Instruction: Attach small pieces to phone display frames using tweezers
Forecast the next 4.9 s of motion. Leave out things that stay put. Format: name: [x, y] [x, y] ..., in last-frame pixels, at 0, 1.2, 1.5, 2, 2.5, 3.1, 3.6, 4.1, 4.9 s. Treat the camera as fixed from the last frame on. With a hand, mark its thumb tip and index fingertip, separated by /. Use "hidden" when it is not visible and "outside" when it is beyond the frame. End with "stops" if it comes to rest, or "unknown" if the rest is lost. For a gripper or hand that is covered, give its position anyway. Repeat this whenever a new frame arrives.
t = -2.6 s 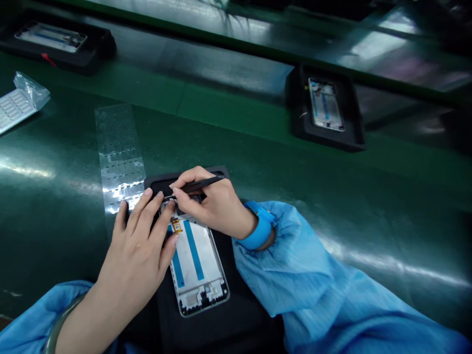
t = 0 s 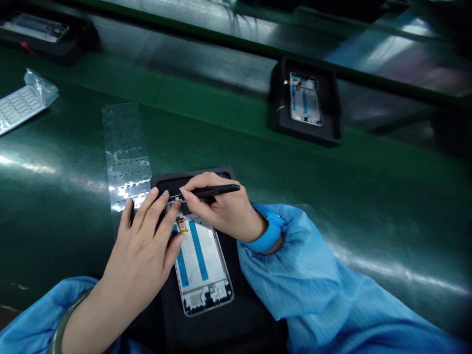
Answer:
black tweezers: [211, 191] [216, 179] [213, 181] [205, 185] [212, 182] [211, 194] [204, 223] [216, 201] [210, 201]
right hand: [185, 192]/[183, 191] [186, 188]/[186, 182] [186, 188]/[186, 186] [183, 191]/[182, 188] [188, 187]/[187, 185] [186, 195]/[184, 194] [185, 212]/[175, 210] [185, 199]/[183, 198] [185, 202]/[181, 201]

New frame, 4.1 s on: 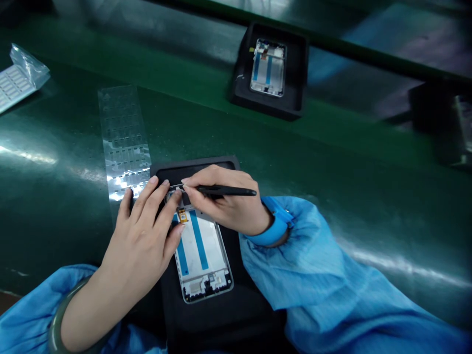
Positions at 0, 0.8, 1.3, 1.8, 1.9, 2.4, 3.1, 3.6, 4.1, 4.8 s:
black tweezers: [219, 190] [213, 191] [213, 196] [206, 215] [210, 195] [218, 179] [223, 173] [215, 187] [214, 185] [214, 178]
right hand: [187, 188]/[184, 187] [187, 191]/[182, 190] [184, 194]/[182, 193] [187, 201]/[178, 198] [184, 195]/[181, 191] [188, 184]/[188, 181] [192, 179]/[191, 173] [189, 188]/[183, 185] [186, 186]/[184, 184] [189, 182]/[185, 178]

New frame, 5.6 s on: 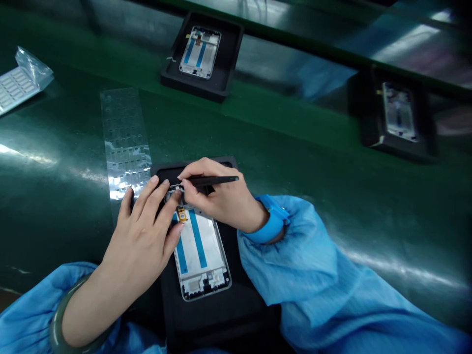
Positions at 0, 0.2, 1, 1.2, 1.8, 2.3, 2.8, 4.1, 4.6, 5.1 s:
black tweezers: [207, 181] [204, 188] [212, 191] [209, 206] [213, 198] [211, 206] [213, 201] [220, 221] [222, 221] [223, 204]
right hand: [185, 181]/[180, 179] [186, 183]/[179, 183] [185, 190]/[182, 188] [187, 199]/[178, 199] [186, 197]/[182, 195] [188, 200]/[182, 201] [187, 196]/[183, 195] [193, 208]/[182, 202] [193, 209]/[183, 202] [191, 199]/[184, 195]

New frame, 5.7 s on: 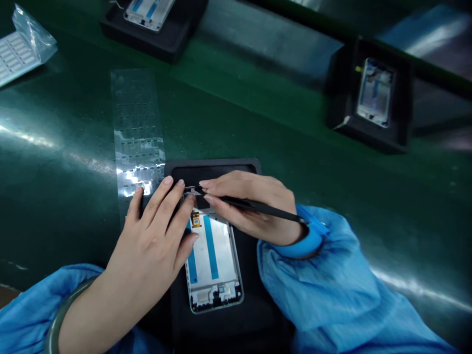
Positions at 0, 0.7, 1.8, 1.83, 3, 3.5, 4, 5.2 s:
black tweezers: [252, 206] [252, 207] [258, 205] [258, 202] [246, 166] [252, 176] [244, 193] [236, 199]
black tray with phone display frame: [152, 14] [152, 14] [152, 14] [152, 14] outside [85, 59] [46, 151] [46, 151]
right hand: [210, 202]/[206, 197] [211, 204]/[205, 199] [211, 200]/[211, 197] [210, 198]/[211, 194] [212, 171]/[214, 172] [212, 179]/[215, 176] [207, 194]/[206, 187] [204, 196]/[201, 195]

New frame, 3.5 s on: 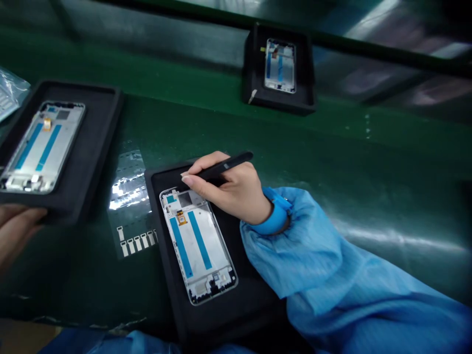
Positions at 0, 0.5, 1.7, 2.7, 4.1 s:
black tweezers: [218, 169] [213, 185] [208, 191] [212, 170] [211, 180]
black tray with phone display frame: [60, 98] [36, 182] stops
right hand: [185, 178]/[188, 175] [183, 192]/[182, 186] [181, 194]/[178, 194] [183, 180]/[184, 178] [182, 184]/[181, 182]

